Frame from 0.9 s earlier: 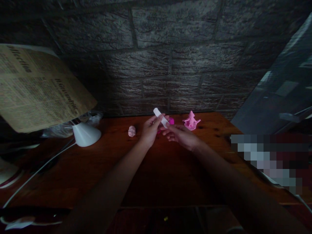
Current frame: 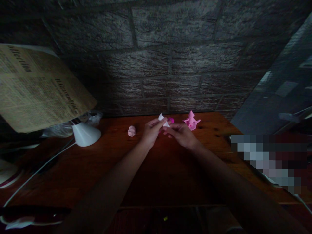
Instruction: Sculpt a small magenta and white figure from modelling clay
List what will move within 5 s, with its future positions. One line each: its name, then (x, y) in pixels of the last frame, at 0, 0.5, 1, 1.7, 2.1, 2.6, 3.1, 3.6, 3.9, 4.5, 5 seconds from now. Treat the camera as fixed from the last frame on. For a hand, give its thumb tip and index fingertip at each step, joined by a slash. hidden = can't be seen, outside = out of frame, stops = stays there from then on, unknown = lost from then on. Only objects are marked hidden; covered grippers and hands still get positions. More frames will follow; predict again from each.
left hand: (168, 119)/(168, 122) (167, 118)/(168, 120) (166, 117)/(169, 121) (164, 116)/(165, 118) (161, 113)/(163, 116) (159, 112)/(161, 115) (159, 113)/(161, 116) (156, 111)/(161, 113) (167, 118)/(169, 119) (168, 119)/(168, 121) (166, 119)/(167, 121)
right hand: (162, 129)/(163, 134) (163, 127)/(161, 132) (162, 129)/(163, 134) (163, 127)/(162, 128) (163, 129)/(162, 130) (163, 129)/(162, 130) (162, 129)/(162, 131) (162, 130)/(162, 131) (164, 126)/(162, 127) (163, 129)/(162, 130) (162, 130)/(161, 132)

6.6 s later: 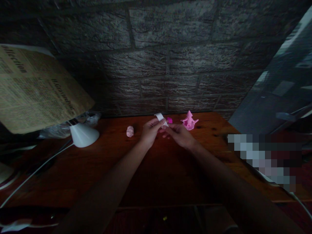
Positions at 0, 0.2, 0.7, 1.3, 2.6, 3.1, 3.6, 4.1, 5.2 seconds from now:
right hand: (161, 127)/(158, 132) (161, 127)/(159, 133) (163, 126)/(161, 129) (167, 122)/(166, 123) (164, 127)/(164, 125) (166, 124)/(167, 124) (166, 124)/(166, 124) (168, 122)/(169, 120) (169, 121)/(169, 120)

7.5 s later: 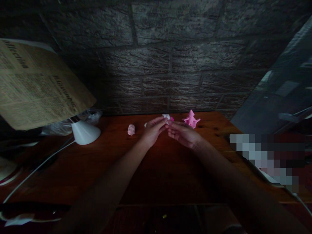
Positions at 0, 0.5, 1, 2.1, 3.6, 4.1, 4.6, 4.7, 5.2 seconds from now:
left hand: (168, 120)/(169, 118) (167, 119)/(167, 117) (167, 118)/(169, 118) (167, 118)/(170, 119) (168, 121)/(165, 118) (167, 120)/(163, 117) (165, 119)/(160, 118) (166, 120)/(161, 119) (167, 121)/(163, 120)
right hand: (167, 123)/(167, 123) (167, 122)/(164, 124) (163, 126)/(161, 125) (163, 125)/(161, 128) (167, 123)/(169, 122) (167, 125)/(167, 120) stops

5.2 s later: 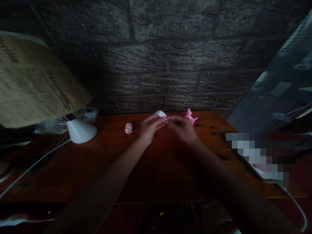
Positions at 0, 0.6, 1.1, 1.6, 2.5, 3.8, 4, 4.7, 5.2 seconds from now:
white flexible strip: (161, 114) (163, 116) (163, 118) (163, 120) stops
left hand: (165, 119)/(161, 118) (168, 119)/(163, 121) (164, 115)/(162, 121) (164, 117)/(161, 123) (165, 118)/(162, 124) (166, 119)/(164, 123) (166, 119)/(164, 124) (166, 118)/(164, 122) (164, 117)/(163, 119)
right hand: (165, 122)/(164, 120) (164, 122)/(163, 125) (162, 124)/(161, 126) (161, 125)/(161, 130) (161, 129)/(159, 130) (161, 125)/(159, 128) (160, 126)/(159, 129) (160, 128)/(157, 128) (159, 128)/(158, 130)

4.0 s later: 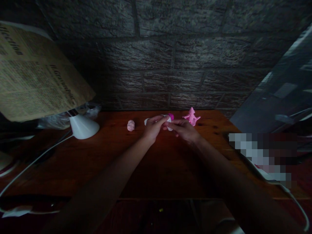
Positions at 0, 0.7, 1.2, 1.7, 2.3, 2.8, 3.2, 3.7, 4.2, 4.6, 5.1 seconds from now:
white flexible strip: (168, 120) (168, 121) (167, 120) (165, 118) (166, 116) (165, 115) (164, 114) (166, 117) stops
left hand: (169, 117)/(167, 122) (169, 116)/(167, 120) (167, 115)/(166, 117) (166, 113)/(165, 116) (169, 118)/(166, 115) (169, 117)/(167, 116) (168, 117)/(166, 115) (169, 115)/(169, 114) (167, 114)/(167, 114) stops
right hand: (163, 124)/(162, 127) (163, 126)/(160, 126) (161, 126)/(160, 128) (164, 121)/(163, 127) (163, 124)/(163, 128) (163, 122)/(163, 125) (165, 121)/(164, 123) (167, 119)/(165, 123) (166, 121)/(165, 125) (164, 124)/(164, 127) (164, 125)/(163, 127)

